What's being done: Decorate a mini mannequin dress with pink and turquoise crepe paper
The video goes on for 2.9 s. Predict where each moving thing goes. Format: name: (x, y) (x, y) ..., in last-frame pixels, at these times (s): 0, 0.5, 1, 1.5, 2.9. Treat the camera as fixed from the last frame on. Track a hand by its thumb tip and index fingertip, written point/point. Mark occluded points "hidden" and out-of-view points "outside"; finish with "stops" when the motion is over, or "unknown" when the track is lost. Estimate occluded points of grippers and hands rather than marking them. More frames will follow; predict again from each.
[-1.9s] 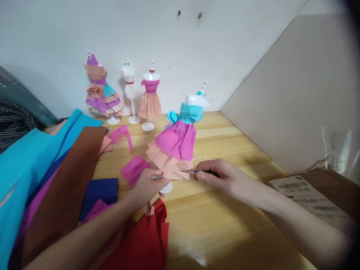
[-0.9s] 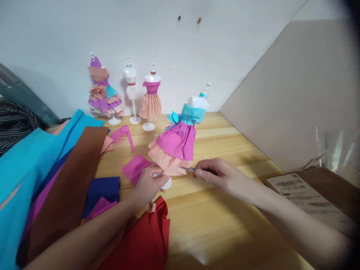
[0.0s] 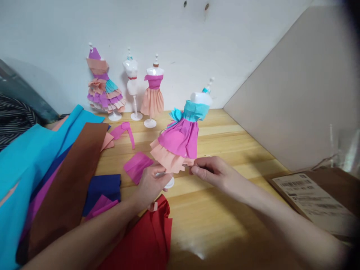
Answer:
mini mannequin in turquoise, pink and peach paper dress: (185, 133) (186, 134) (185, 134) (185, 133) (195, 142)
blue-handled thread snips: (192, 167) (195, 169) (200, 174) (206, 175) (210, 173)
left hand: (172, 176)/(170, 183) (173, 176)/(172, 184) (173, 177)/(172, 184) (174, 177)/(171, 185) (179, 184)/(175, 186)
right hand: (189, 168)/(203, 180) (191, 172)/(203, 183) (196, 177)/(215, 187) (205, 176)/(226, 190) (194, 182)/(212, 184)

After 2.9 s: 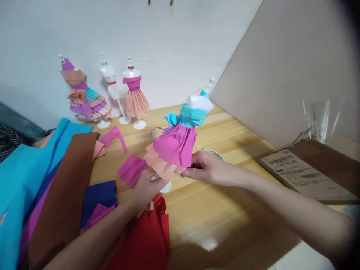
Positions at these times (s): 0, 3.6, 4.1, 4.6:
mini mannequin in turquoise, pink and peach paper dress: (181, 138) (175, 136) (171, 137) (173, 138)
blue-handled thread snips: (195, 166) (188, 181) (190, 175) (184, 179)
left hand: (171, 181)/(168, 183) (163, 176)/(167, 175) (170, 181)/(169, 180) (170, 180)/(169, 177)
right hand: (181, 177)/(198, 176) (183, 188)/(201, 193) (183, 179)/(198, 189) (182, 186)/(192, 195)

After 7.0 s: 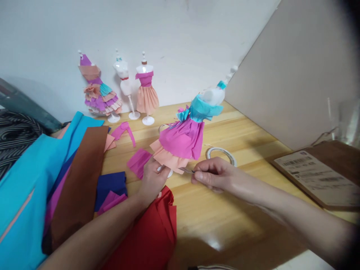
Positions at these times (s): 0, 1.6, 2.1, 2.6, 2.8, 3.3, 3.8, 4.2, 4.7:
mini mannequin in turquoise, pink and peach paper dress: (188, 132) (191, 135) (190, 135) (189, 133) (188, 133) (187, 132) (188, 132) (186, 131) (173, 124)
blue-handled thread snips: (192, 172) (189, 171) (190, 174) (192, 173) (195, 175) (189, 174) (186, 168) (192, 175) (189, 162)
left hand: (167, 166)/(171, 168) (167, 166)/(172, 164) (166, 167)/(171, 161) unknown
right hand: (193, 174)/(197, 186) (187, 169)/(194, 183) (187, 173)/(196, 186) (191, 173)/(196, 186) (194, 173)/(197, 188) (188, 175)/(194, 187) (184, 171)/(193, 182) (191, 176)/(201, 188) (187, 164)/(197, 176)

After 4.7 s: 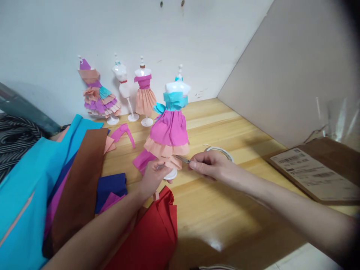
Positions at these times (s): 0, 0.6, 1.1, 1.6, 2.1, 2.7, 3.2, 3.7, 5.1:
mini mannequin in turquoise, pink and peach paper dress: (172, 125) (180, 130) (186, 131) (188, 132) stops
blue-handled thread snips: (188, 161) (192, 174) (189, 171) (186, 169) (182, 168) (183, 169) (188, 170) (183, 169) (189, 176)
right hand: (186, 163)/(196, 174) (191, 182)/(194, 190) (189, 177)/(198, 186) (187, 171)/(192, 179) (182, 169)/(181, 176) (185, 169)/(184, 179) (190, 171)/(187, 179) (184, 169)/(181, 178) (191, 177)/(186, 185)

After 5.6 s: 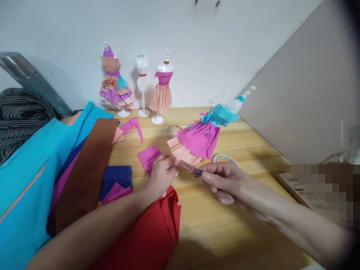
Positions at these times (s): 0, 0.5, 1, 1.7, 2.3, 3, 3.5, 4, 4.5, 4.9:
blue-handled thread snips: (197, 172) (195, 170) (196, 179) (198, 182) (202, 175) (201, 172) (197, 173) (197, 171) (193, 175) (193, 174)
right hand: (199, 173)/(206, 184) (197, 174)/(198, 182) (195, 180)/(208, 190) (195, 186)/(200, 194) (204, 179)/(215, 191) (200, 175)/(201, 183) (199, 176)/(200, 183) (197, 171)/(195, 180) (194, 175)/(190, 183) (194, 175)/(191, 185)

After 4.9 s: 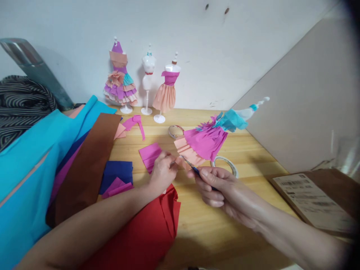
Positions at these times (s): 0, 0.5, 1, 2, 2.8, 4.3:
mini mannequin in turquoise, pink and peach paper dress: (211, 137) (211, 137) (209, 135) (205, 130) (205, 131) (204, 125)
blue-handled thread snips: (196, 171) (196, 173) (194, 189) (191, 162) (189, 164) (212, 161)
right hand: (198, 171)/(194, 181) (198, 173)/(196, 183) (192, 194)/(189, 194) (191, 165)/(198, 175) (190, 167)/(191, 176) (218, 165)/(223, 174)

